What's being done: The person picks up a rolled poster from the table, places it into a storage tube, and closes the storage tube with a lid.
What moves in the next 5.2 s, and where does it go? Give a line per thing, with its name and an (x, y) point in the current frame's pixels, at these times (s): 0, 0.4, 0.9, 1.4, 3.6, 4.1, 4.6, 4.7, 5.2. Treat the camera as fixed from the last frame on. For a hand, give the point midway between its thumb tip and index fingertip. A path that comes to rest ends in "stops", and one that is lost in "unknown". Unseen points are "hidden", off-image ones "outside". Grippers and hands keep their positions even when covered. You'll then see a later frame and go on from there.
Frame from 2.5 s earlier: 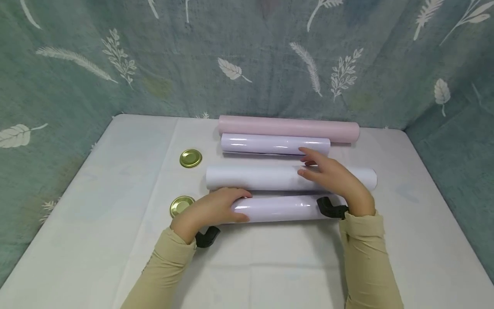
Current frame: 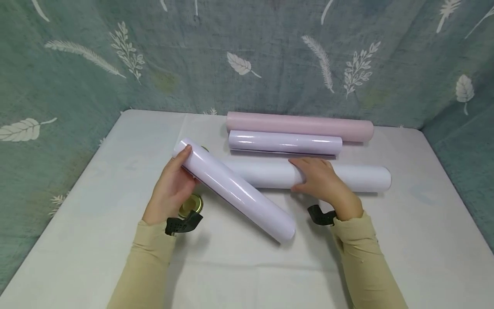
glossy lavender rolled poster: (235, 191) (232, 198) (208, 188) (200, 184) hidden hidden (161, 161) (161, 161) (159, 155)
white storage tube: (301, 176) (300, 174) (301, 178) (301, 178) (318, 173) stops
left hand: (183, 145) (187, 149) (159, 148) (148, 145) unknown
right hand: (282, 173) (279, 174) (279, 178) (279, 177) (296, 175) stops

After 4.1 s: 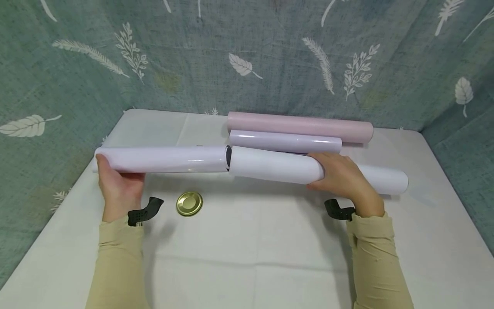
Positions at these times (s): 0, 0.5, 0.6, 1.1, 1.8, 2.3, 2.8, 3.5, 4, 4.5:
glossy lavender rolled poster: hidden (163, 159) (163, 159) (161, 153) (160, 151) (161, 149) (163, 143) (160, 141) (159, 139) (163, 138)

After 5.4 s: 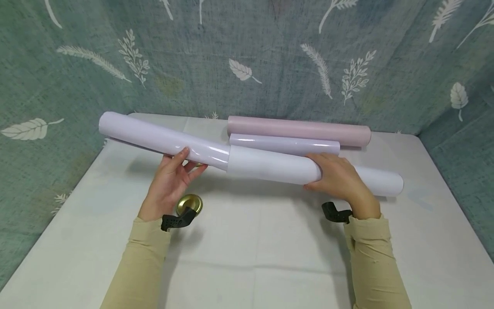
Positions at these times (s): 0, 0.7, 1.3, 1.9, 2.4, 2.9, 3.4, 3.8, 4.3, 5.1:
glossy lavender rolled poster: (167, 141) (161, 143) (163, 143) (170, 144) (177, 147) (176, 149) (179, 155) (178, 161) (181, 168) (186, 171)
white storage tube: (315, 173) (314, 173) (313, 174) (313, 175) (311, 175) (312, 174) (310, 178) (310, 180) (310, 183) (311, 184)
left hand: (177, 146) (174, 146) (177, 146) (186, 149) (185, 148) (144, 141) (140, 142) (116, 145) (116, 147) (123, 151)
right hand: (294, 172) (291, 173) (285, 172) (278, 173) (277, 172) (278, 171) (275, 175) (274, 178) stops

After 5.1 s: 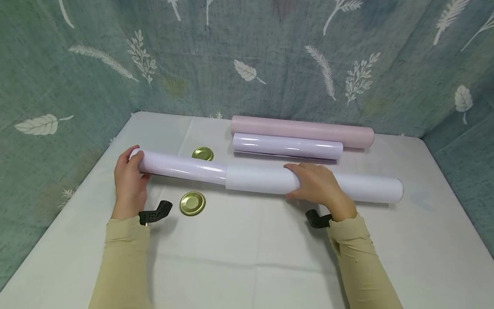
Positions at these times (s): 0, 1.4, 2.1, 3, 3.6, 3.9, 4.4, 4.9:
glossy lavender rolled poster: (190, 169) (200, 171) (202, 171) (208, 173) stops
left hand: (129, 149) (142, 149) (147, 149) (156, 152) (155, 155) (159, 156) (166, 160) (167, 159)

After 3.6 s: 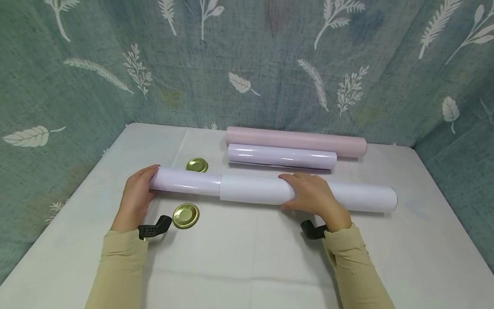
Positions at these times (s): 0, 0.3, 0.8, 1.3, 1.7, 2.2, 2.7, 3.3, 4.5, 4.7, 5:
left hand: (149, 165) (153, 166) (160, 170) (161, 169) (163, 169) (169, 171) (172, 173) (178, 173) stops

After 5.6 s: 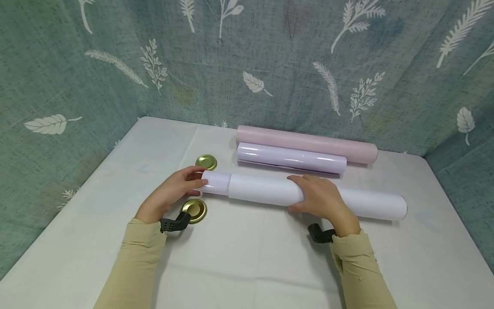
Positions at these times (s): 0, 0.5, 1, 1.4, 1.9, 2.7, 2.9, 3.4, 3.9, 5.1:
left hand: (199, 175) (200, 176) (202, 177) (206, 176) (211, 177) (214, 179) (214, 179) (217, 181) (221, 182) (223, 184)

